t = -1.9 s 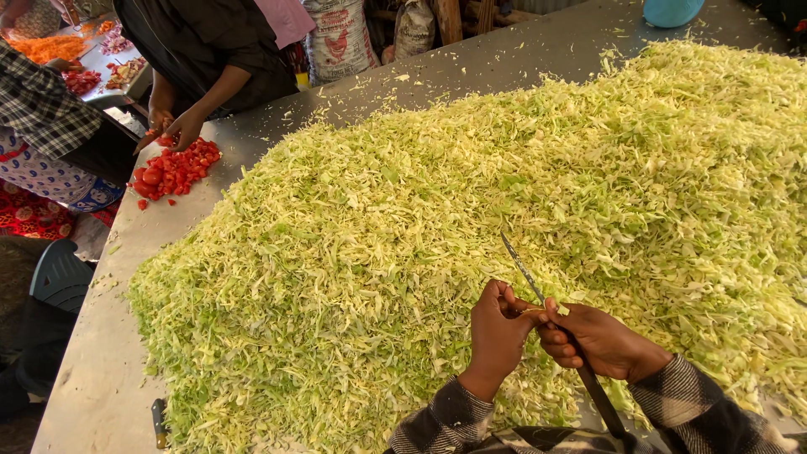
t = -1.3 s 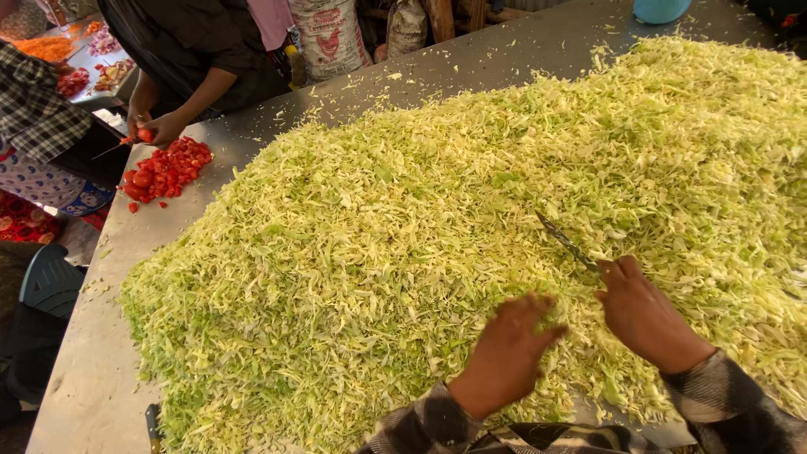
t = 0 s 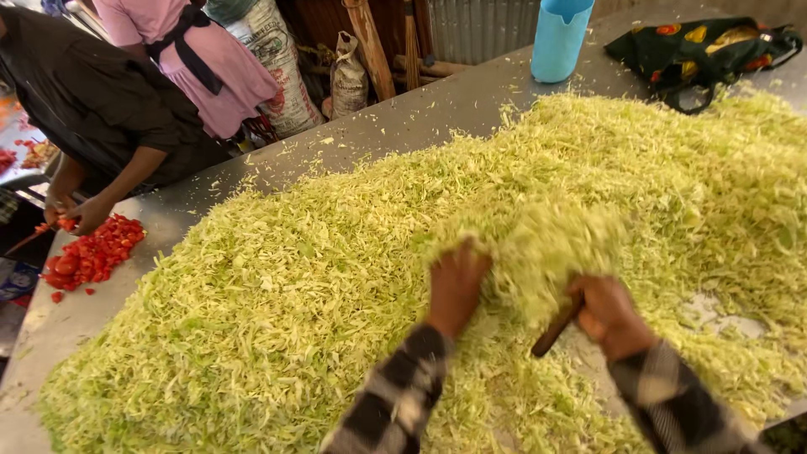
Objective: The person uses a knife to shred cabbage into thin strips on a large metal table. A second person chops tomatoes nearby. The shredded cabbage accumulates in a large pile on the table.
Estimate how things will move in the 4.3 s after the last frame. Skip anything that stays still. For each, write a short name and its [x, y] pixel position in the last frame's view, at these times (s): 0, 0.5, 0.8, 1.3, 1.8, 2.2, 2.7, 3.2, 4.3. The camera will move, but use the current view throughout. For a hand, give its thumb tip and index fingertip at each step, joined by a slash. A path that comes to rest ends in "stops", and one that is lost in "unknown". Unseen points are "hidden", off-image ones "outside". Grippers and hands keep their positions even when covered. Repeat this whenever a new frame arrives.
black-handled knife: [574, 306] [603, 328] [601, 311] [599, 227] [625, 288] [575, 322] [572, 340] [559, 345] [568, 374]
small pale cabbage piece: hidden hidden hidden hidden hidden [544, 302] [553, 321] [547, 326] [543, 335]
handful of shredded cabbage: [542, 252] [540, 236] [537, 289] [530, 213] hidden hidden hidden hidden hidden
left hand: [471, 276]/[482, 253] [507, 348]/[500, 293] [505, 364]/[508, 334] [498, 318]/[487, 288] [502, 261]/[507, 258] [543, 306]/[541, 302] [550, 322]/[551, 321] [537, 328]/[541, 326] [540, 336]/[542, 336]
right hand: [573, 284]/[576, 278] [604, 307]/[624, 287] [583, 301]/[585, 298] [587, 255]/[575, 241] [594, 242]/[596, 249] [578, 313]/[574, 330] [565, 317]/[568, 349] [556, 324]/[554, 351] [557, 324]/[564, 368]

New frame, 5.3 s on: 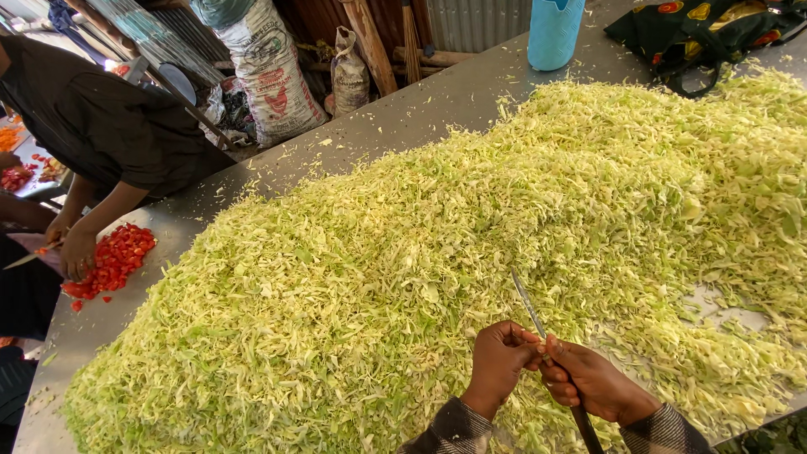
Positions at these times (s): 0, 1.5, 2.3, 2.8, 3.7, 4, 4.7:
black-handled knife: [556, 361] [545, 359] [553, 363] [551, 356] [535, 338] [537, 355] [536, 355]
light green cabbage leaf strip: hidden hidden hidden [445, 301] [519, 342] [512, 345] [513, 350]
left hand: [539, 343]/[534, 342] [529, 339]/[522, 342] [455, 306]/[447, 293] [435, 303]/[434, 294] [506, 342]/[503, 334] [504, 343]/[499, 334] [507, 346]/[510, 337]
right hand: [553, 336]/[539, 364] [543, 335]/[539, 364] [558, 319]/[555, 364] [546, 337]/[550, 362] [525, 344]/[519, 343] [530, 338]/[526, 347] [521, 351]/[520, 344]

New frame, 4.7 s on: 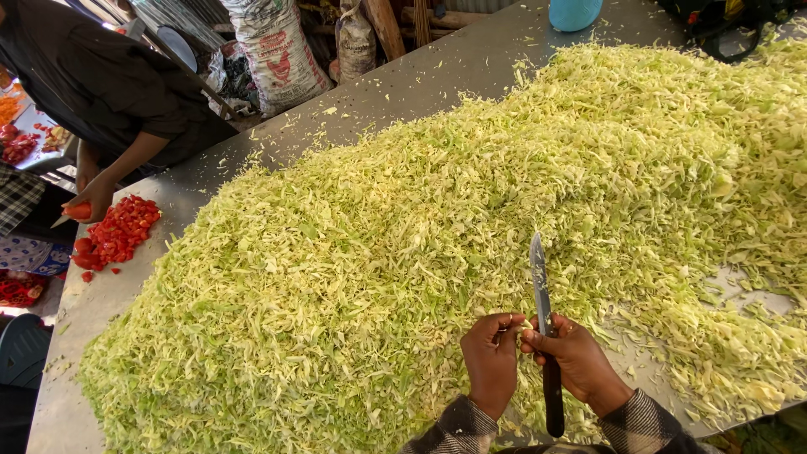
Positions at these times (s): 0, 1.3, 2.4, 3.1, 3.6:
left hand: [516, 327]/[520, 318] [520, 330]/[511, 328] [518, 325]/[513, 328] [527, 332]/[517, 330] [525, 333]/[504, 325]
right hand: [530, 331]/[530, 324] [532, 321]/[535, 353] [530, 322]/[521, 340] [535, 326]/[520, 342] [538, 319]/[538, 352]

